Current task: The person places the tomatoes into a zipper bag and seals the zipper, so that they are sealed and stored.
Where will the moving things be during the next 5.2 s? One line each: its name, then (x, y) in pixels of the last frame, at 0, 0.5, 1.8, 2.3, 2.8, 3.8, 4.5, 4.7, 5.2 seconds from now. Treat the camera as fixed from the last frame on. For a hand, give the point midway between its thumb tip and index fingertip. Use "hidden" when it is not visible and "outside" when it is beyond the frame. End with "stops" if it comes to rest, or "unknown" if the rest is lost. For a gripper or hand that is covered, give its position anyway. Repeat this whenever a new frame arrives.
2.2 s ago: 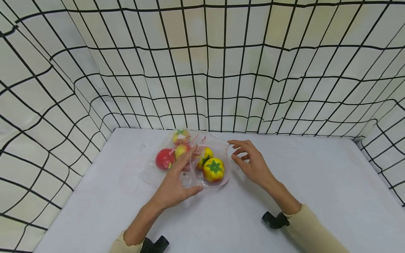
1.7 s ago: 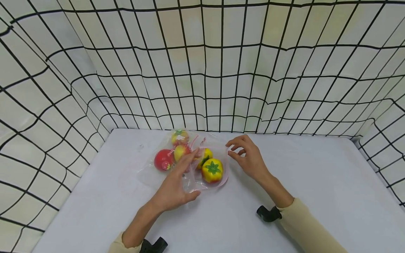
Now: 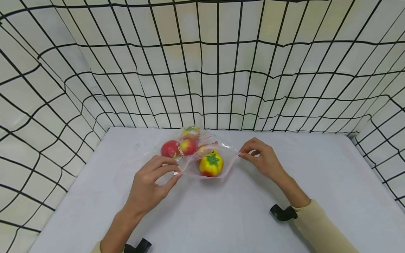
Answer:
clear zipper bag of tomatoes: (197, 154) (197, 150) (203, 150) stops
left hand: (174, 174) (169, 168) (173, 165) (174, 164) (177, 164) (181, 166) (184, 168) stops
right hand: (231, 155) (235, 154) (244, 154) (240, 155) (222, 161) (220, 162) (199, 168) (196, 169) (191, 170)

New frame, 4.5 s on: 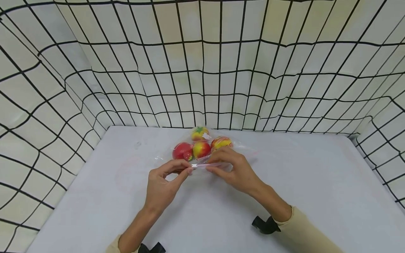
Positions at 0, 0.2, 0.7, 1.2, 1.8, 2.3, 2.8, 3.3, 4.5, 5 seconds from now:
right hand: (200, 167) (197, 168) (192, 170) (190, 169) (191, 171) (197, 170) (198, 170) (196, 173) (207, 171) (213, 169)

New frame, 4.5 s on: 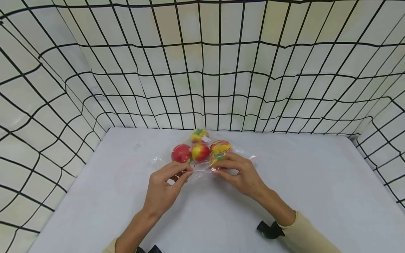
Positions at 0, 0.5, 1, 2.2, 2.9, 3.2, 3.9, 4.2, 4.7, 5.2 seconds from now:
left hand: (186, 171) (185, 172) (184, 172) (181, 172) (178, 171) (177, 170) (176, 169) (175, 170) (176, 171) (183, 177)
right hand: (207, 172) (213, 171) (217, 170) (229, 168) (236, 165) (239, 164) (243, 162) (245, 160) (248, 159) (249, 157)

